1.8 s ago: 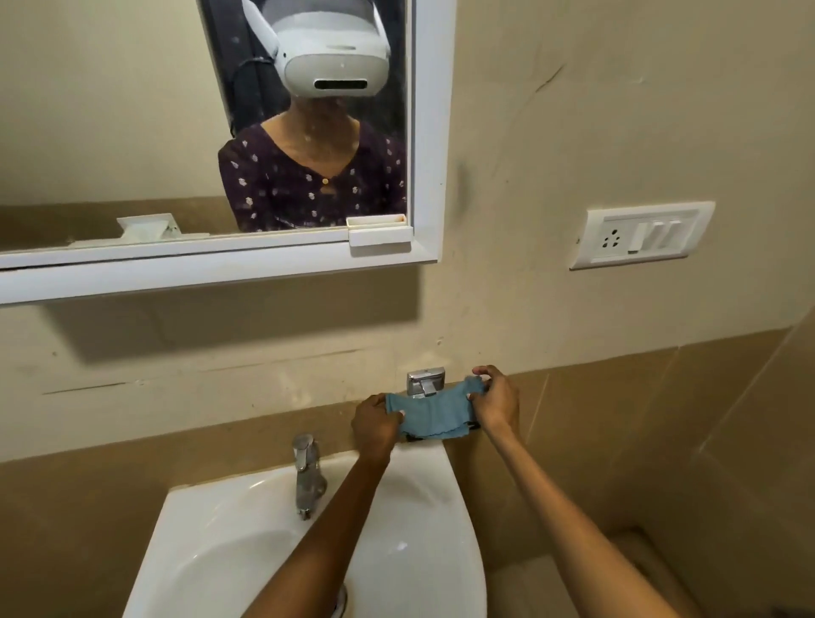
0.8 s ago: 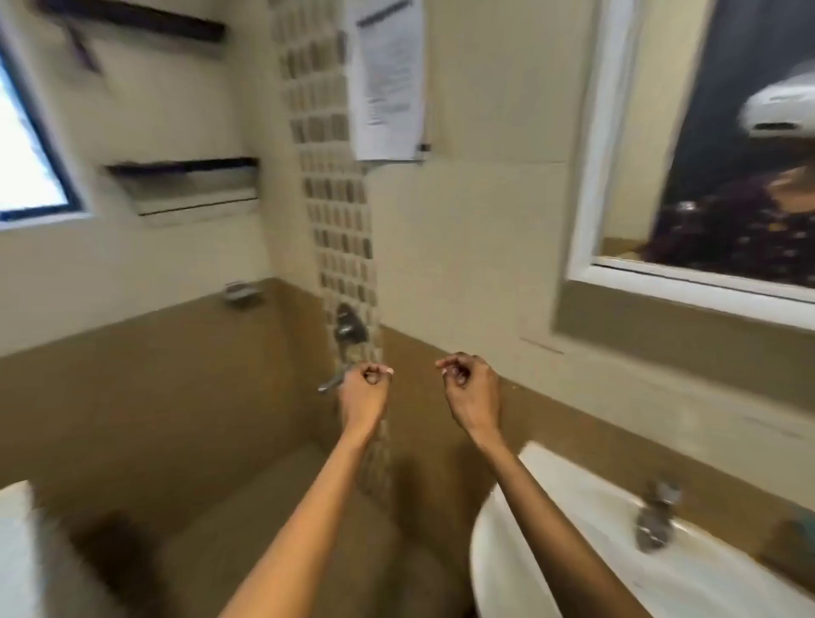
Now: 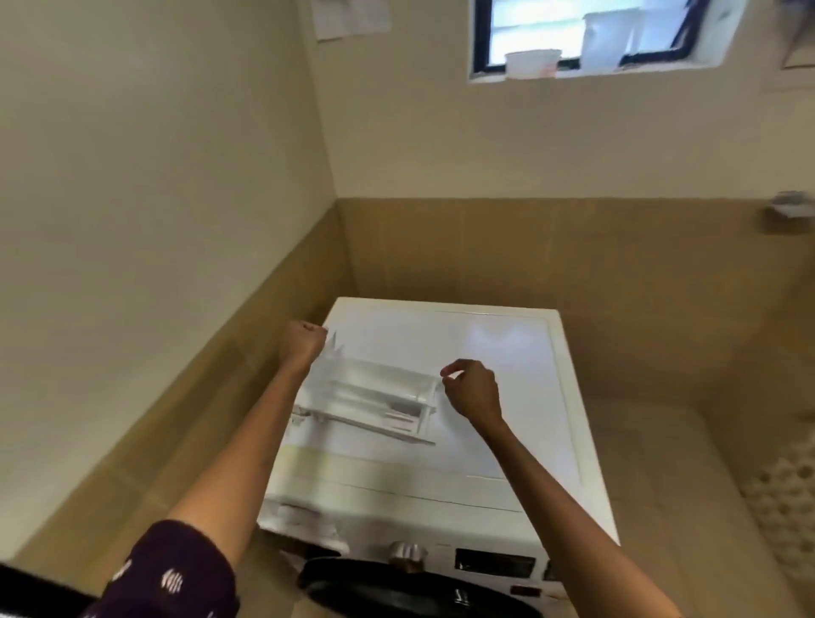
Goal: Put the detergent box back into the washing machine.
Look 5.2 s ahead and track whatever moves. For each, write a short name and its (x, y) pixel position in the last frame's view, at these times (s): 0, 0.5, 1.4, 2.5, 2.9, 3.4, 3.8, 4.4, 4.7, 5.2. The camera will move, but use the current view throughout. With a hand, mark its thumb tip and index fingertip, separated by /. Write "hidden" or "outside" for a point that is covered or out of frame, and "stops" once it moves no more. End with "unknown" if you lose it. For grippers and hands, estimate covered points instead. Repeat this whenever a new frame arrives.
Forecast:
white detergent drawer: (369, 395) (362, 391) (220, 502) outside outside outside (261, 602) (254, 594) (269, 553) (284, 520)
left hand: (325, 331)/(322, 339) (324, 344)/(307, 368) (170, 494)/(189, 517) outside outside outside (205, 609)/outside (202, 605)/(252, 617) (234, 551)/(272, 564) (263, 505)/(290, 517)
right hand: (450, 380)/(442, 376) (410, 410)/(419, 413) (269, 482)/(283, 457) (280, 617)/(285, 602) (288, 593)/(293, 578) (301, 575)/(312, 555) (305, 563)/(326, 545) outside/(302, 568) (288, 578)/(329, 507) (296, 517)/(320, 455)

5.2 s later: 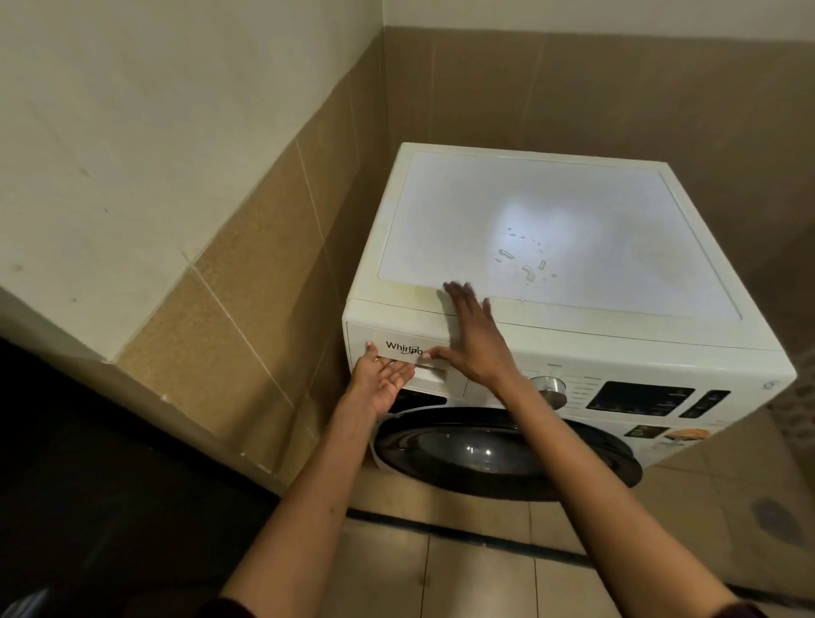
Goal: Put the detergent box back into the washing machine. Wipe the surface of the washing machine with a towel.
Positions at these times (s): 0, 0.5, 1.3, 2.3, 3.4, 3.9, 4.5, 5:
white detergent drawer: (405, 354) (406, 386) (411, 357) (403, 395) (435, 367) hidden hidden hidden
left hand: (375, 341)/(396, 360) (389, 404)/(391, 399) (397, 348)/(399, 353) (385, 415)/(386, 410) (424, 342)/(426, 347) outside outside outside
right hand: (425, 347)/(447, 284) (435, 331)/(438, 292) (460, 299)/(448, 281) (417, 380)/(438, 297) (467, 294)/(468, 267) outside outside outside

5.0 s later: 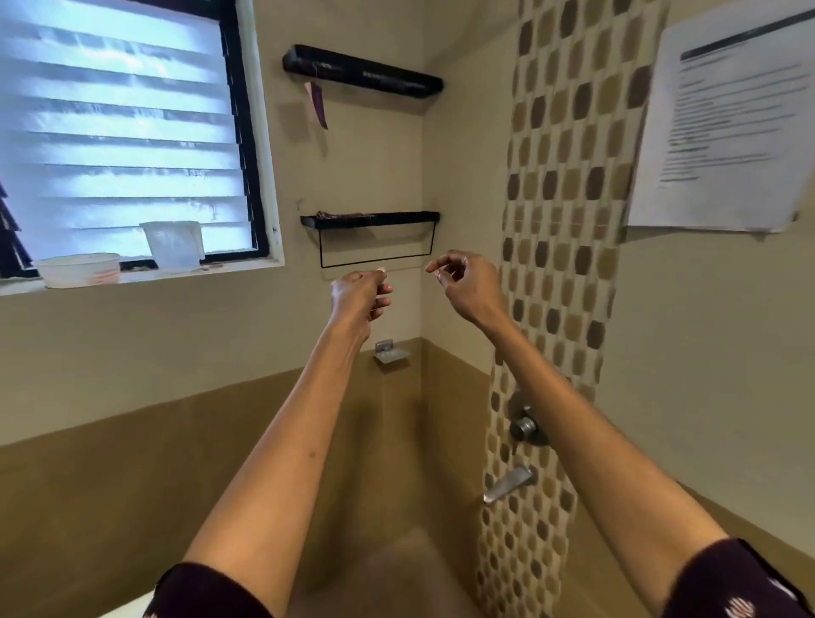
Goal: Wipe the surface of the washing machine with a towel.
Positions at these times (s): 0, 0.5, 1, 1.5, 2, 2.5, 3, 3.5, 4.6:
red and white checkered towel: (344, 214) (344, 214) (344, 214) (339, 216) (314, 188) (289, 290) (275, 431) outside hidden
left hand: (383, 270)/(386, 276) (354, 237)/(356, 244) (339, 203)/(324, 212) (331, 205)/(330, 210) (302, 183)/(301, 169) (289, 257)/(282, 240) (262, 348)/(265, 357) outside unknown
right hand: (440, 268)/(429, 266) (403, 237)/(396, 237) (380, 203)/(376, 205) (362, 212)/(364, 212) (350, 171)/(351, 176) (324, 261)/(326, 260) (271, 388)/(269, 390) outside unknown

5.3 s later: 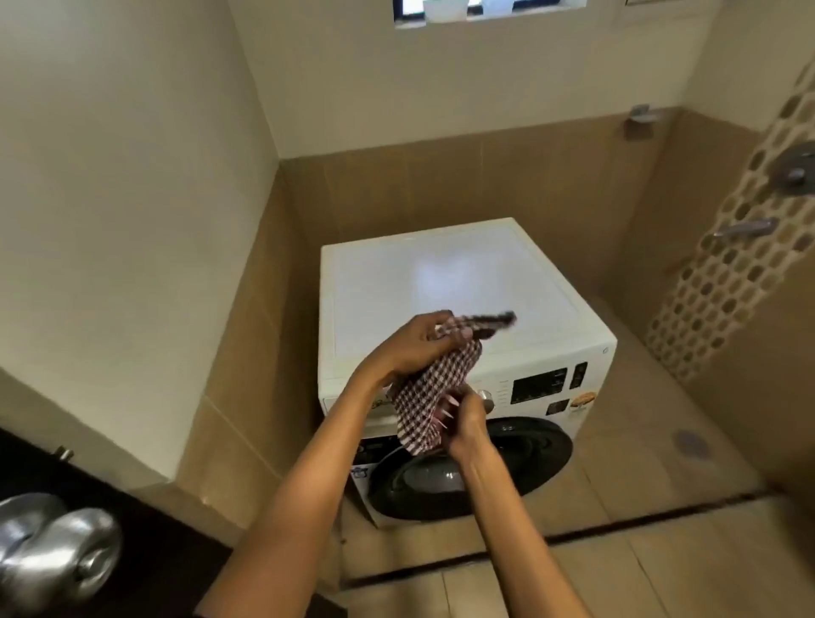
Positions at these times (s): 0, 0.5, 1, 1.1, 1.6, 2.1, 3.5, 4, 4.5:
red and white checkered towel: (436, 380) (430, 404) (410, 378) (415, 371) (404, 398) (356, 437) (361, 437) (377, 394) (396, 385)
left hand: (469, 333)/(467, 338) (418, 372)/(423, 387) (339, 364)/(348, 365) (337, 371)/(342, 362) (334, 364)/(324, 360) (333, 364)/(321, 359) (356, 368)/(323, 358) (331, 379)/(317, 360) (347, 372)/(325, 350)
right hand: (456, 385)/(442, 388) (466, 394)/(447, 384) (384, 380)/(390, 361) (391, 377)/(397, 363) (363, 413)/(405, 395) (380, 417)/(379, 414) (361, 455)/(359, 430) (332, 395)/(337, 372) (368, 385)/(363, 365)

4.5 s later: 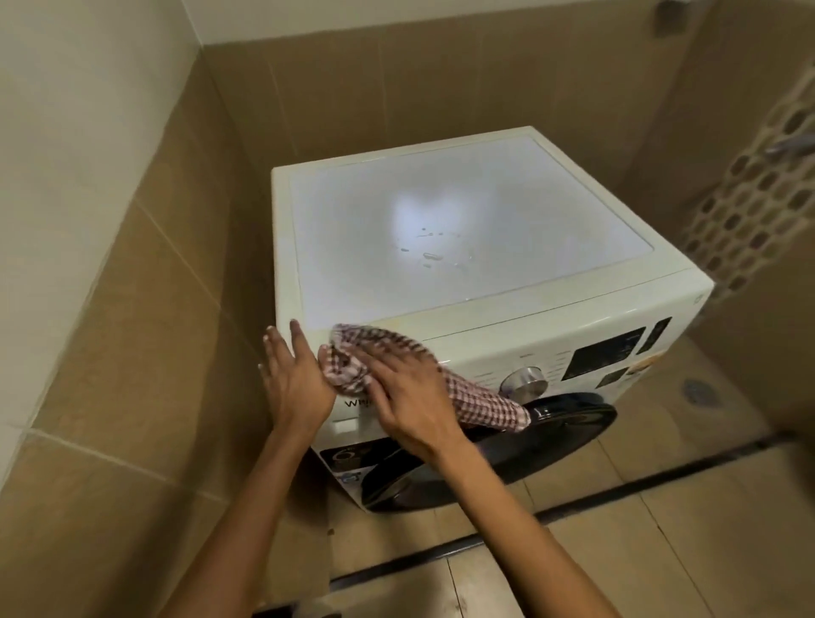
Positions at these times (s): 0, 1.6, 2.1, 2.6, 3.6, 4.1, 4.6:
red and white checkered towel: (410, 371) (505, 340) (504, 334) (504, 329) (610, 306) (670, 297) (623, 353)
left hand: (325, 350)/(287, 319) (439, 327)/(441, 315) (452, 332)/(459, 325) (456, 297)/(474, 275) (551, 322)/(559, 312) (585, 303)/(590, 295) (567, 311)/(580, 306)
right hand: (364, 374)/(352, 340) (499, 351)/(488, 319) unknown

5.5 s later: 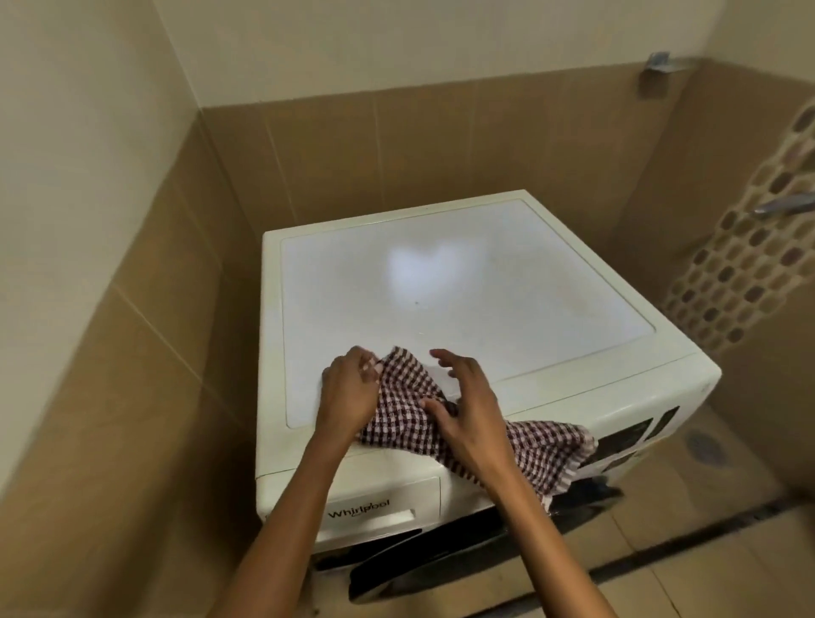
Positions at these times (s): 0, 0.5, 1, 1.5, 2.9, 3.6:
red and white checkered towel: (446, 426) (419, 390) (415, 337) (410, 396) (387, 352) (378, 352)
left hand: (371, 362)/(376, 361) (353, 315)/(345, 302) (327, 265)/(330, 252) (347, 276)/(357, 267) (283, 329)/(279, 314) (354, 353)/(321, 345)
right hand: (419, 396)/(429, 350) (419, 393)/(437, 345) (462, 379)/(459, 333) (451, 356)/(430, 372) (298, 363)/(294, 322) (342, 389)/(324, 360)

